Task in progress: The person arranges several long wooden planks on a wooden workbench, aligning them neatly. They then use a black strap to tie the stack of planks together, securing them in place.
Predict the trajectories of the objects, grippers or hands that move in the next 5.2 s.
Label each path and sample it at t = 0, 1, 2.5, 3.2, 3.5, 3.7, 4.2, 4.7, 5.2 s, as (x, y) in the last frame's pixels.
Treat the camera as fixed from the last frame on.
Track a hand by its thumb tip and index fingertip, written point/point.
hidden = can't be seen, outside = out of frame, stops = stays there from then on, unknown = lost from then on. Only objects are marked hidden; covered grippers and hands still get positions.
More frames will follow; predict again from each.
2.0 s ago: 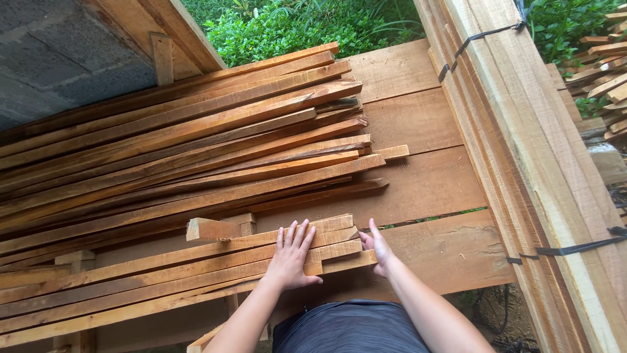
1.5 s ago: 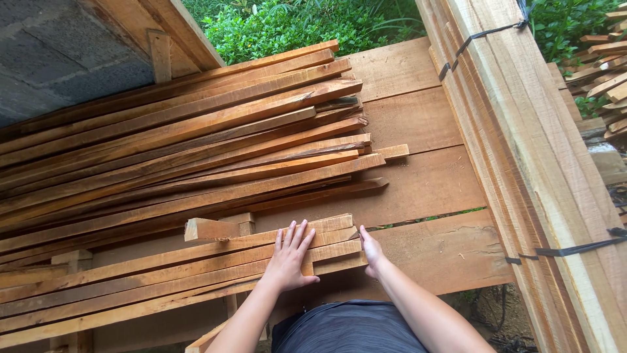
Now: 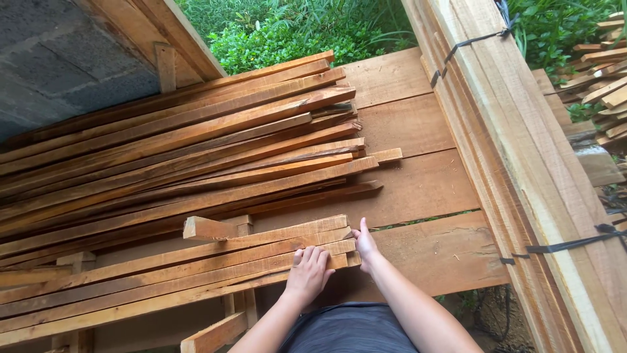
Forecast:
stack of long wooden planks: (157, 282) (164, 276) (139, 289) (117, 292) (119, 292) (121, 293) (116, 291) (115, 293) (133, 295)
left hand: (332, 272)/(326, 252) (322, 278)/(316, 227) (178, 318)/(154, 272) (125, 328)/(105, 290) (103, 328)/(89, 287) (102, 330)/(91, 286) (97, 326)/(94, 285) (108, 329)/(91, 285) (92, 310)/(117, 306)
right hand: (363, 217)/(340, 229) (360, 216)/(342, 229) (224, 293)/(245, 249) (175, 277)/(207, 244) (126, 331)/(132, 281) (136, 323)/(135, 274) (136, 320)/(130, 271) (110, 312)/(121, 267) (97, 290)/(143, 267)

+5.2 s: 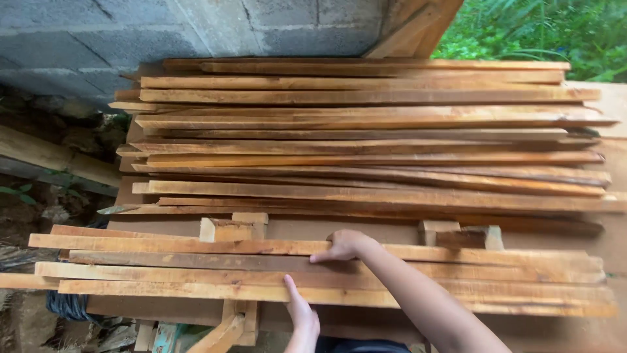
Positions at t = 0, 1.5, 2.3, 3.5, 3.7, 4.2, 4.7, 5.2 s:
stack of long wooden planks: (328, 273) (322, 270) (317, 271) (316, 269) stops
left hand: (286, 278)/(288, 276) (307, 296)/(311, 300) (210, 282)/(215, 292) (198, 273)/(212, 267) (200, 271)/(213, 268) (179, 274)/(195, 265) (167, 273)/(186, 267) (198, 280)/(219, 270)
right hand: (313, 262)/(336, 245) (305, 266)/(305, 240) (181, 266)/(210, 230) (184, 261)/(217, 246) (172, 256)/(210, 239) (177, 259)/(211, 246) (170, 257)/(201, 234) (167, 258)/(208, 244)

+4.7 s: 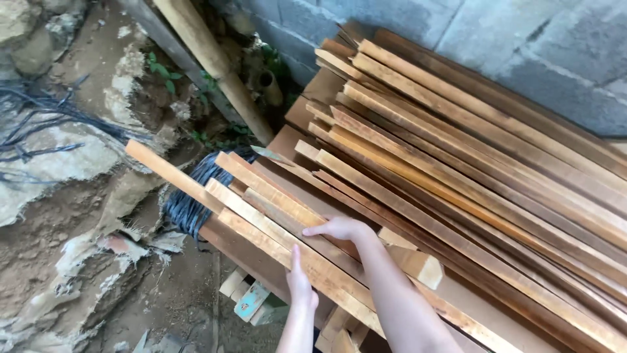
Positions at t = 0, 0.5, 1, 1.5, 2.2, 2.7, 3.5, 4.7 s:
black strap: hidden hidden hidden hidden (206, 218) (214, 211) (329, 195) (381, 324)
left hand: (295, 246)/(302, 243) (311, 265)/(323, 261) (317, 268)/(317, 261) (307, 257)/(305, 249) (193, 216)/(194, 210) (201, 212)/(206, 207) (240, 235)/(226, 227) (283, 242)/(307, 237)
right hand: (306, 233)/(324, 217) (309, 236)/(332, 234) (311, 235)/(334, 234) (315, 228)/(333, 216) (212, 214)/(220, 213) (241, 221)/(236, 223) (333, 206)/(337, 204) (334, 215)/(330, 220)

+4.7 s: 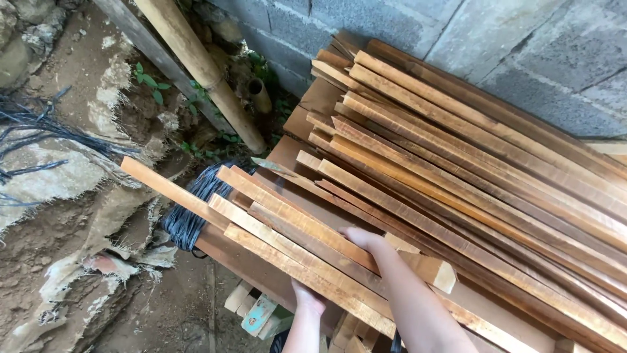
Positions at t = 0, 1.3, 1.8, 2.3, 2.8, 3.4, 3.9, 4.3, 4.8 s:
black strap: (396, 338) (417, 305) (465, 310) (489, 335) (467, 320) (436, 289) (451, 297) (447, 298) (440, 296)
left hand: (293, 263)/(315, 255) (385, 320)/(383, 313) outside/(460, 293) outside/(450, 302) stops
right hand: (339, 230)/(334, 234) (407, 318)/(405, 312) (450, 290)/(449, 298) (455, 305)/(457, 314) (439, 299)/(437, 303) (443, 298)/(436, 298) (454, 307)/(448, 306) (447, 303)/(442, 302) (443, 301)/(436, 299)

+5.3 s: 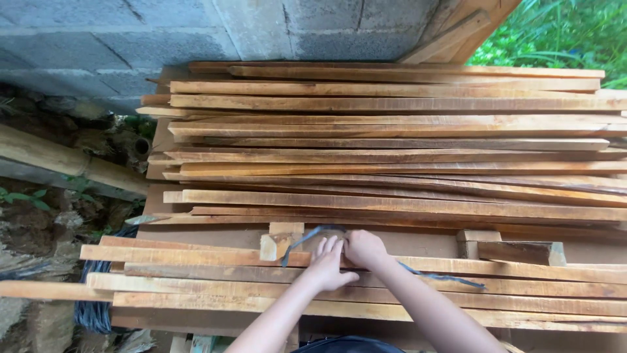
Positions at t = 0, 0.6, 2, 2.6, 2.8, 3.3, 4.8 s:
stack of long wooden planks: (355, 287) (355, 287) (355, 287) (341, 281) (343, 281) (339, 288) (339, 288)
black strap: (346, 235) (264, 246) (284, 276) (296, 245) (285, 235) (265, 216) (218, 283)
left hand: (357, 282)/(339, 239) (231, 287)/(230, 294) (187, 305)/(214, 280) (220, 292)/(246, 274) (224, 290)/(245, 271) (200, 296)/(223, 275) (227, 299)/(231, 287)
right hand: (345, 250)/(348, 251) (218, 268)/(249, 251) (231, 224)/(242, 242) (214, 243)/(228, 252) (208, 247)/(223, 250) (244, 246)/(254, 244) (245, 277)/(242, 272)

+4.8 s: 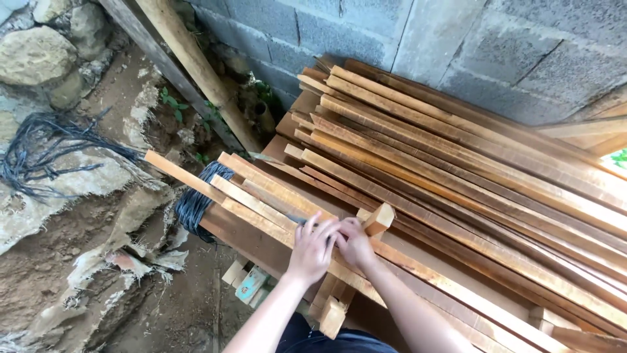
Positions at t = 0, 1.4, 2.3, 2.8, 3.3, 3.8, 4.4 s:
black strap: (318, 224) (333, 224) (325, 232) (325, 231) (328, 237) (330, 232) (333, 223)
left hand: (333, 235)/(337, 228) (334, 205)/(327, 216) (333, 222)/(329, 231) (325, 219)/(324, 220) (339, 216)/(331, 226) (329, 237)/(325, 247) (328, 215)/(326, 228)
right hand: (333, 233)/(331, 228) (337, 210)/(337, 215) (334, 225)/(332, 213) (332, 227)/(333, 217) (341, 211)/(339, 208) (338, 218)/(338, 223) (331, 208)/(333, 212)

